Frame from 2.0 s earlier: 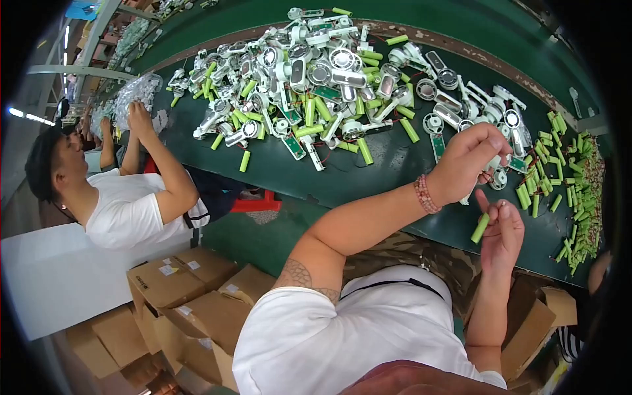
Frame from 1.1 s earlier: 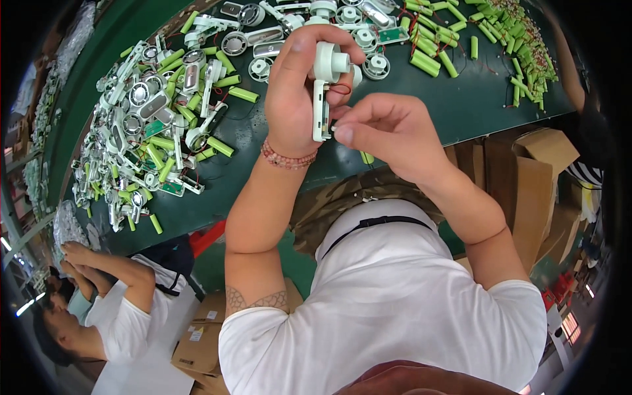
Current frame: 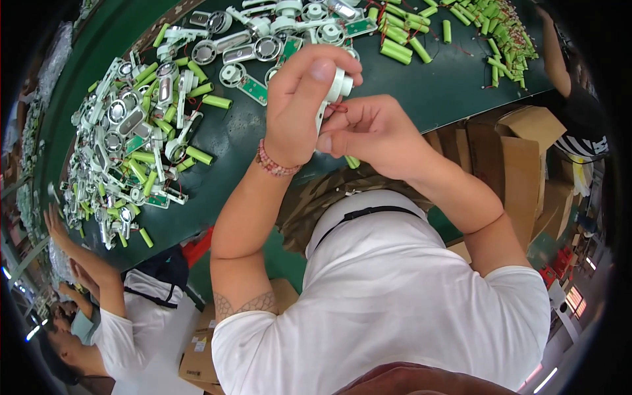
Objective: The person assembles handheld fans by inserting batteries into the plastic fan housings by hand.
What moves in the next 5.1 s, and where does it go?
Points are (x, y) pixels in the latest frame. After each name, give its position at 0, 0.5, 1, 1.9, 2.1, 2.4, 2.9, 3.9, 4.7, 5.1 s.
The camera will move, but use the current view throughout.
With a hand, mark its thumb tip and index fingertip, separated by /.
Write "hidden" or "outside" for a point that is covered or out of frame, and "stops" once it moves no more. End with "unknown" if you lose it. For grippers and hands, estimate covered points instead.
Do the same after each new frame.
mint fan housing: (243, 82) (243, 82) (245, 69) (249, 43) (258, 70) (262, 81) (265, 85) (295, 87) (83, 178) hidden
green wired battery: hidden hidden outside (335, 104) (328, 104) (341, 124) (311, 141) hidden hidden hidden
green wired battery: hidden hidden hidden hidden hidden hidden hidden hidden (459, 47) (449, 60)
left hand: (324, 61)/(353, 69) (74, 133)/(68, 127) (284, 86)/(267, 59) (211, 56)/(215, 27) (211, 61)/(240, 28) (237, 60)/(266, 27) (252, 62)/(272, 30) (284, 77)/(302, 58) (55, 183)/(48, 174) (81, 174)/(72, 173)
right hand: (325, 144)/(321, 141) (430, 27)/(431, 15) (455, 5)/outside (356, 95)/(339, 81) (349, 94)/(337, 82) (330, 95)/(318, 95) (290, 121)/(285, 121) (301, 137)/(297, 136) (473, 37)/(473, 29) (468, 39)/(467, 33)

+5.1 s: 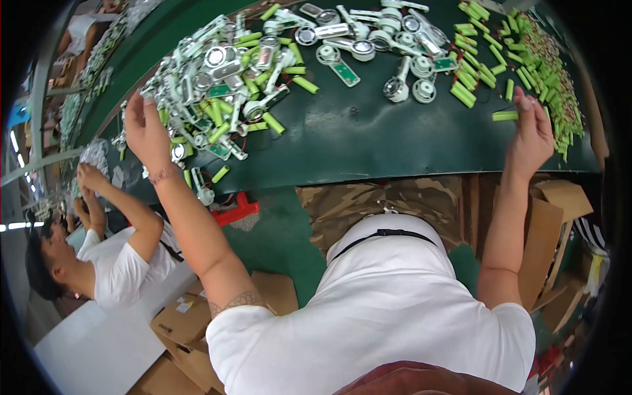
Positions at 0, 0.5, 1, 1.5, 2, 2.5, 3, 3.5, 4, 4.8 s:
mint fan housing: (337, 64) (355, 70) (338, 50) (341, 92) (344, 94) (356, 98) (357, 99) (137, 98) hidden hidden
green wired battery: (505, 117) (482, 131) (440, 145) (386, 151) (375, 158) (381, 163) (384, 132) (184, 89) hidden hidden
mint fan housing: (398, 81) (398, 81) (398, 81) (398, 81) (398, 81) (398, 81) (398, 81) (398, 81) (398, 81) (341, 78)
green wired battery: hidden hidden hidden hidden hidden hidden hidden hidden (483, 93) (413, 141)
left hand: (151, 99)/(142, 95) (342, 61)/(330, 43) (340, 49)/(326, 33) (330, 44)/(355, 54) (327, 47)/(362, 69) (339, 54)/(373, 80) (345, 58)/(370, 78) (119, 76)/(121, 80) (293, 45)/(284, 25) (314, 40)/(358, 46)
right hand: (524, 102)/(525, 96) (499, 126)/(501, 116) (457, 119)/(447, 104) (375, 128)/(368, 126) (352, 132)/(352, 134) (356, 137)/(357, 141) (368, 142)/(368, 135) (491, 63)/(491, 55) (513, 86)/(514, 69) (419, 117)/(412, 105)

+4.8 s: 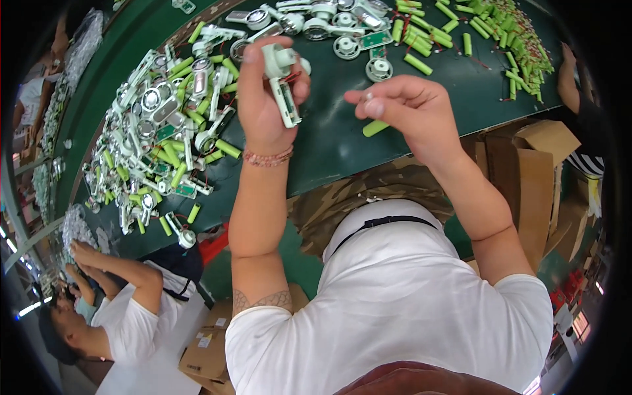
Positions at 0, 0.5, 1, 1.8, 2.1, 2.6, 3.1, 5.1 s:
mint fan housing: (281, 81) (295, 89) (312, 89) (344, 84) (343, 80) hidden hidden hidden
green wired battery: (375, 127) (323, 137) (333, 145) (339, 154) (343, 149) hidden hidden hidden
left hand: (239, 51)/(289, 42) (262, 50)/(311, 49) (289, 57)/(323, 56) (337, 71)/(352, 73) (333, 70)/(345, 71) (69, 157)/(77, 157) (125, 50)/(115, 52) outside
right hand: (374, 100)/(364, 89) (313, 124)/(307, 120) (318, 131)/(317, 131) (332, 139)/(328, 135) (333, 136)/(328, 131) (434, 79)/(426, 69) (442, 69)/(434, 61) (325, 0)/outside

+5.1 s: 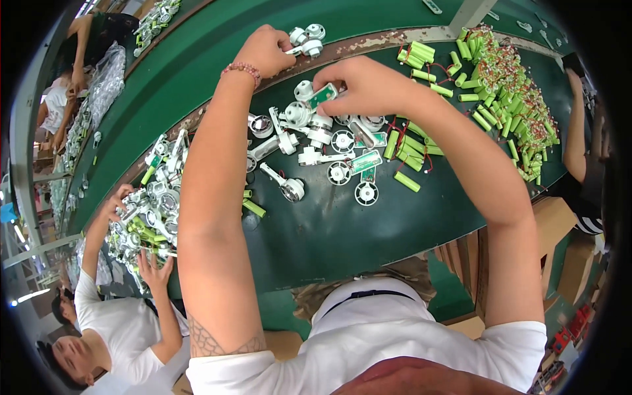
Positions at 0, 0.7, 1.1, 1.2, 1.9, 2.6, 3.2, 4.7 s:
mint fan housing: hidden (298, 41) (270, 43) (244, 68) (300, 204) (304, 212) (303, 222) (139, 220)
green wired battery: hidden hidden hidden hidden (367, 221) (356, 245) hidden hidden
left hand: (290, 59)/(284, 52) (289, 42)/(283, 33) (266, 59)/(265, 48) (250, 88)/(251, 71) (297, 211)/(303, 161) (293, 203)/(305, 171) (274, 199)/(305, 183) (128, 220)/(115, 213)
right hand: (326, 111)/(324, 91) (406, 196)/(407, 182) (431, 129)/(433, 114) (421, 114)/(420, 101) (385, 206)/(381, 187) (352, 219)/(343, 209) (317, 242)/(313, 236) (395, 211)/(390, 199)

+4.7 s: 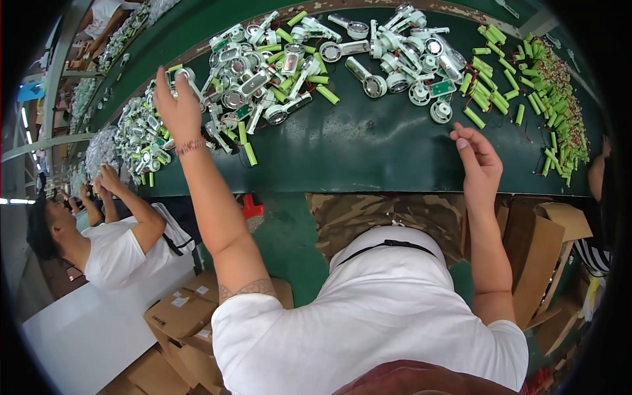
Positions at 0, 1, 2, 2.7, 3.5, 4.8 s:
pile of fan housings with batteries: (232, 94) (225, 88) (206, 92) (190, 97) (188, 101) (201, 89)
left hand: (179, 77)/(165, 71) (238, 97)/(232, 71) (317, 61)/(314, 27) (288, 62)/(280, 53) (266, 57)/(270, 45) (284, 12)/(275, 5)
right hand: (462, 142)/(459, 130) (452, 150)/(451, 141) (450, 150)/(446, 146) (447, 150)/(444, 145) (446, 152)/(443, 146) (466, 139)/(464, 129)

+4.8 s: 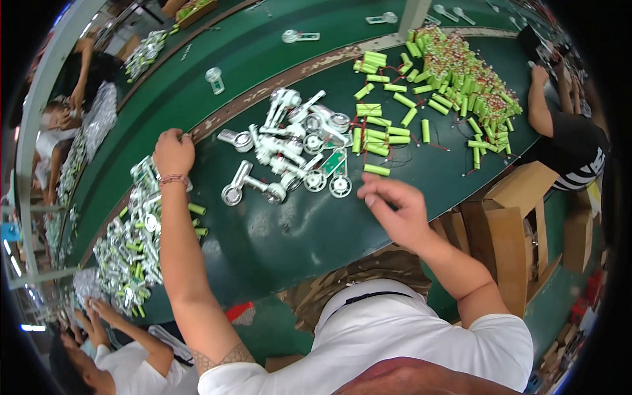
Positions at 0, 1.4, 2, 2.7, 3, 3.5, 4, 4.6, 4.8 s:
mint fan housing: (214, 80) (266, 76) (246, 148) (234, 162) (234, 165) (243, 169) (274, 203) (309, 222) (307, 219)
mint fan housing: (299, 37) (309, 99) (307, 125) stops
bunch of green wired batteries: (380, 136) (380, 136) (380, 136) (384, 174) (386, 165) (406, 140) stops
green wired battery: hidden hidden hidden hidden hidden hidden (393, 174) (346, 243) (352, 234)
left hand: (184, 138)/(175, 132) (260, 86)/(248, 72) (254, 161)/(232, 151) (243, 170)/(228, 158) (240, 175)/(233, 162) (242, 178)/(228, 160) (260, 187)/(257, 154) (334, 215)/(335, 206) (330, 211)/(329, 207)
right hand: (370, 197)/(364, 189) (305, 91)/(297, 89) (344, 73)/(353, 49) (382, 182)/(384, 153) (378, 200)/(380, 169) (418, 171)/(414, 159) (410, 162)/(404, 153) (351, 207)/(338, 211) (342, 211)/(331, 209)

